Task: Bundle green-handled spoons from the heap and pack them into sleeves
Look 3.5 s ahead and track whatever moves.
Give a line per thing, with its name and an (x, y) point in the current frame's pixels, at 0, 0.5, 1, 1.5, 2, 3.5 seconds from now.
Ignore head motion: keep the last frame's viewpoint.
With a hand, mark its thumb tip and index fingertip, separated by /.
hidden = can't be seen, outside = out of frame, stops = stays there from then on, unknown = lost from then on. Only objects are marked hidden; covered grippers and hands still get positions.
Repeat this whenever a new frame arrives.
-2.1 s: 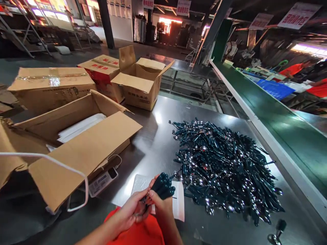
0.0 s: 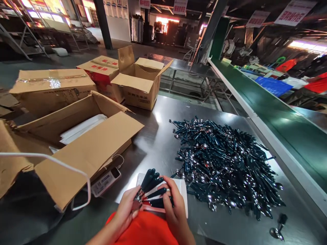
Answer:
bundle of green-handled spoons: (151, 191) (152, 193) (151, 195) (152, 195) (155, 193) (167, 197)
left hand: (142, 185)/(142, 193) (144, 188)/(143, 198) (143, 188)/(142, 197) (144, 187)/(143, 199) (145, 186)/(144, 200) (140, 176)/(140, 176)
right hand: (166, 192)/(162, 178) (166, 191)/(161, 183) (161, 193)/(157, 187) (166, 192)/(161, 183) (165, 185)/(162, 183) (184, 188)/(182, 194)

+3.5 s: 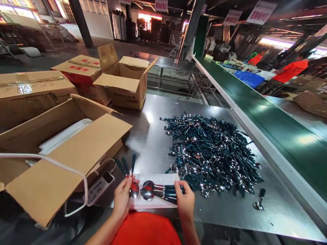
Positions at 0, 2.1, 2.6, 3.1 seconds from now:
bundle of green-handled spoons: (161, 192) (193, 199) (192, 200) (187, 193)
white packing sleeve: (156, 185) hidden (157, 192) (156, 193)
right hand: (177, 181)/(175, 187) (203, 195)/(205, 201) (204, 197)/(204, 204) (194, 194)/(193, 193)

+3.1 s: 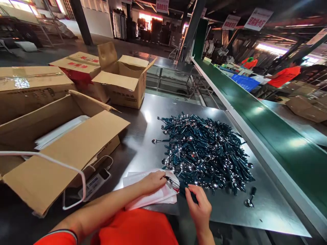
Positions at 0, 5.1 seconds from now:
white packing sleeve: (151, 186) (155, 180)
left hand: (165, 179)/(165, 183) (154, 180)/(167, 169)

